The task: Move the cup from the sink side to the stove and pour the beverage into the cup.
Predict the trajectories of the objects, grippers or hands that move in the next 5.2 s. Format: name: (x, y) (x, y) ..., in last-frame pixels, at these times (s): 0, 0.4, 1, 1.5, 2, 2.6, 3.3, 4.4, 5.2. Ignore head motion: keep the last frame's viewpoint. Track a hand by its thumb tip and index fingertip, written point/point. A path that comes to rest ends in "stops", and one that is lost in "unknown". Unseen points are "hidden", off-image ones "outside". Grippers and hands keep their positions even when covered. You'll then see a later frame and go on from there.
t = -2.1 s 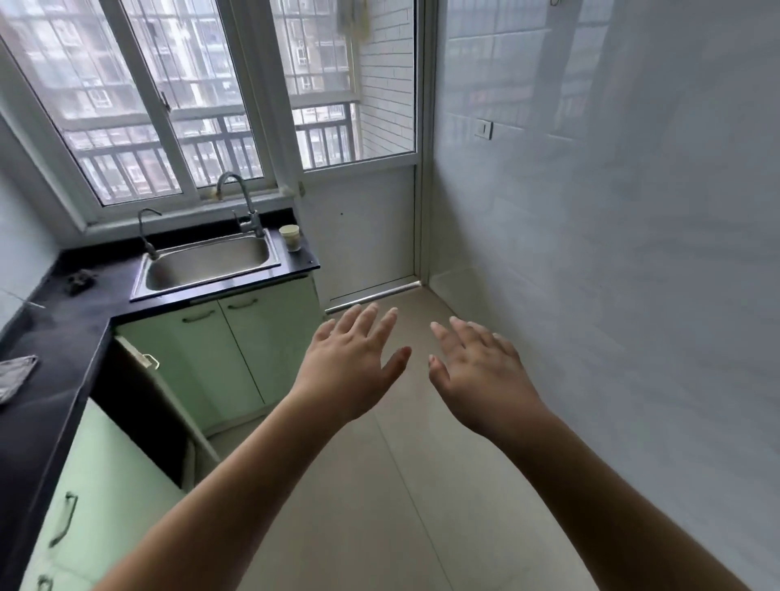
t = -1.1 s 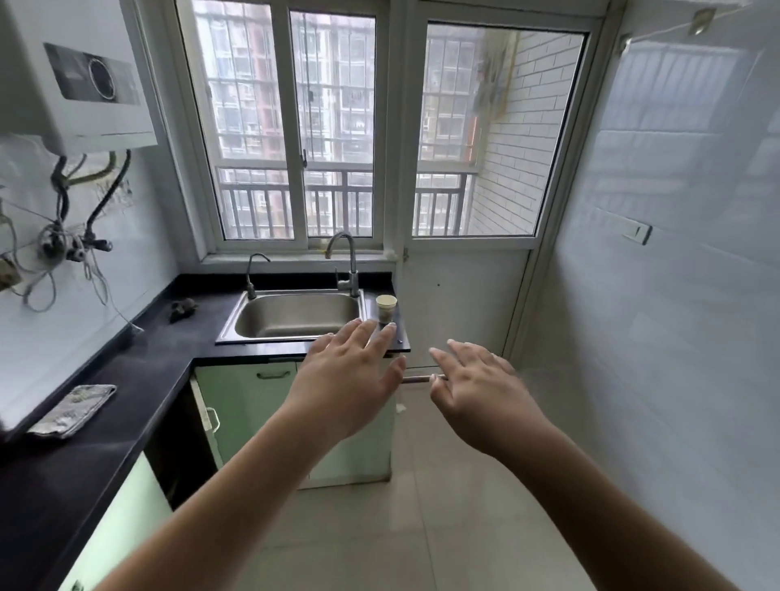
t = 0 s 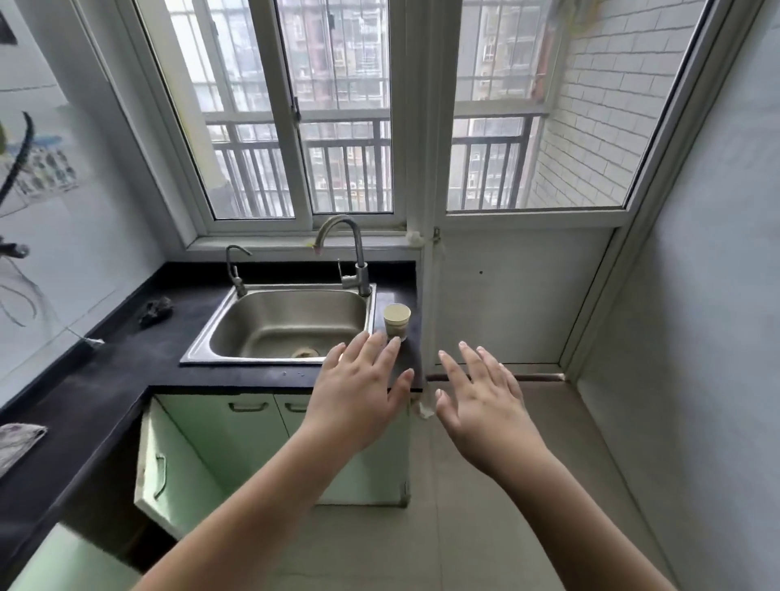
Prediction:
white paper cup: (397, 320) (397, 320) (397, 320) (397, 320) (397, 320) (401, 312) (390, 297) (227, 531) outside
left hand: (409, 370)/(399, 327) (377, 334)/(371, 310) (376, 318)/(370, 308) (400, 318)/(387, 298) (409, 322)/(372, 302) (414, 313)/(397, 306) (404, 299)/(385, 287) (258, 533)/(199, 523) outside
right hand: (438, 383)/(442, 343) (400, 337)/(403, 310) (391, 313)/(400, 297) (412, 320)/(417, 301) (420, 324)/(422, 310) (424, 316)/(418, 324) (399, 297)/(391, 301) (245, 501)/(254, 531) outside

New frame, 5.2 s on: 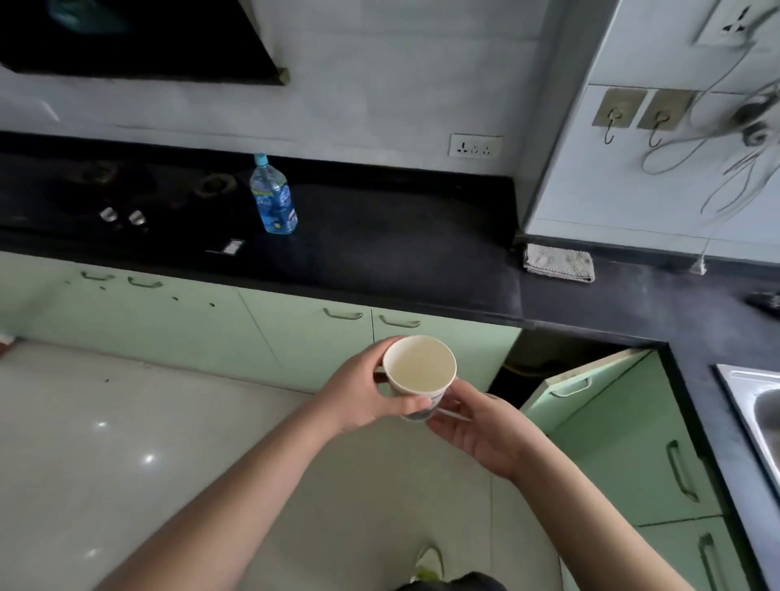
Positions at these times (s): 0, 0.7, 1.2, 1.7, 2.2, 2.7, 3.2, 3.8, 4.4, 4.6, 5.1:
white paper cup: (419, 374) (344, 288) (271, 232) (305, 222) (321, 210) (326, 215) (330, 216) (325, 220) stops
left hand: (430, 404)/(416, 345) (357, 308)/(346, 274) (284, 256)/(279, 220) (314, 245)/(310, 214) (329, 228)/(324, 209) (333, 232)/(331, 216) (336, 235)/(334, 218) (327, 239)/(329, 217) (297, 216)/(299, 200) (276, 210)/(277, 191) (258, 187)/(252, 166)
right hand: (440, 379)/(424, 394) (369, 298)/(356, 309) (298, 242)/(289, 252) (328, 232)/(320, 240) (335, 230)/(336, 224) (341, 225)/(335, 225) (346, 227)/(342, 226) (348, 230)/(343, 229) (361, 197)/(359, 198) (332, 176)/(326, 175) (271, 146)/(276, 160)

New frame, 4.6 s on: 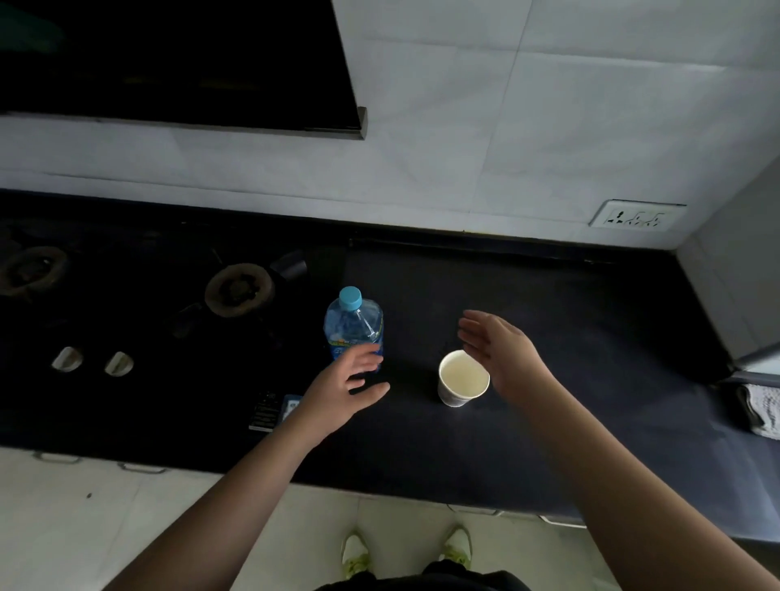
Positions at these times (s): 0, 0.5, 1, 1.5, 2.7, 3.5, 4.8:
blue plastic beverage bottle: (355, 331) (355, 331) (359, 338) (360, 344) (363, 364) (361, 364) (360, 372)
teal bottle cap: (350, 297) (350, 297) (350, 293) (352, 301) (354, 326) stops
left hand: (385, 389)/(379, 350) (344, 342)/(322, 293) (373, 351)/(353, 305) (362, 358)/(353, 310) (363, 382)/(356, 326) (363, 381)/(356, 327) (362, 387)/(358, 333)
right hand: (476, 321)/(462, 316) (371, 277)/(373, 292) (334, 284)/(368, 303) (337, 294)/(371, 306) (334, 331)/(366, 319) (333, 317)/(375, 333) (329, 326)/(368, 338)

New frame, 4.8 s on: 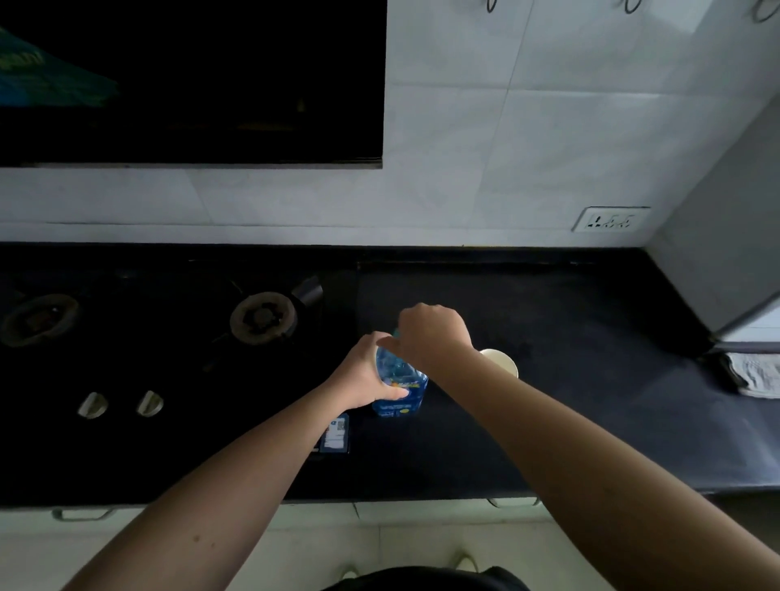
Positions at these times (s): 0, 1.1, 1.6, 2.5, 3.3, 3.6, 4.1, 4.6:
blue plastic beverage bottle: (400, 379) (397, 374) (407, 383) (419, 380) (429, 384) stops
teal bottle cap: (399, 334) (448, 388) (459, 385) (468, 395) (468, 403) stops
left hand: (407, 392)/(395, 342) (409, 412)/(399, 371) (414, 418)/(404, 376) (417, 417)/(402, 376) (420, 417)/(405, 372) (422, 417)/(407, 374) (422, 420)/(403, 373) (418, 417)/(400, 373)
right hand: (380, 333)/(415, 341) (451, 378)/(434, 388) (465, 377)/(444, 383) (475, 386)/(454, 386) (481, 392)/(453, 391) stops

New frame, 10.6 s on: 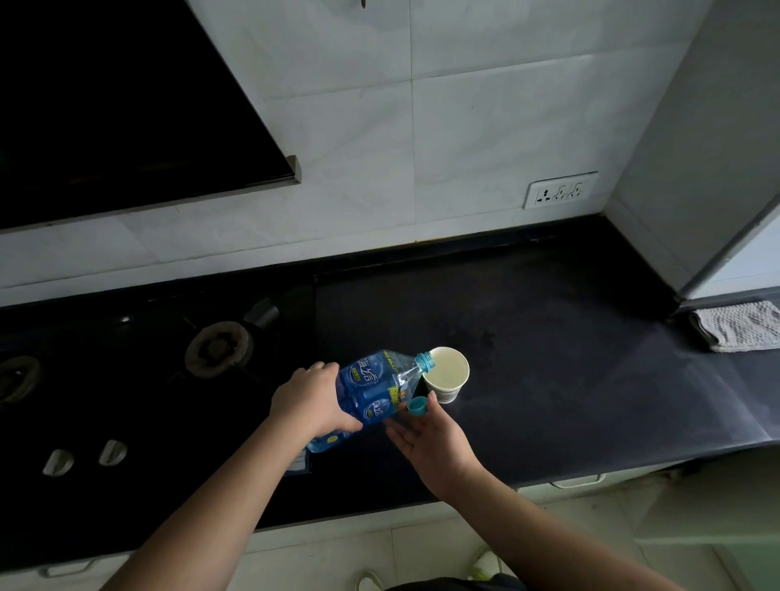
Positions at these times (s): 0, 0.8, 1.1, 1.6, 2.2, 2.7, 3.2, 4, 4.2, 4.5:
blue plastic beverage bottle: (368, 391) (359, 405) (354, 409) (359, 415) (355, 424) stops
teal bottle cap: (417, 406) (420, 402) (400, 391) (357, 371) (334, 399) (328, 395) (328, 398) (330, 399) (331, 393) (331, 400)
left hand: (364, 425)/(340, 380) (354, 448)/(348, 398) (360, 453)/(352, 404) (361, 458)/(351, 412) (357, 464)/(348, 413) stops
right hand: (425, 394)/(400, 400) (429, 391)/(399, 401) (405, 385)/(386, 390) (352, 390)/(352, 365) (329, 405)/(313, 387) (296, 407)/(352, 387) (318, 398)/(330, 376) (309, 396)/(341, 380) (310, 387)/(360, 399) (306, 399)/(337, 379)

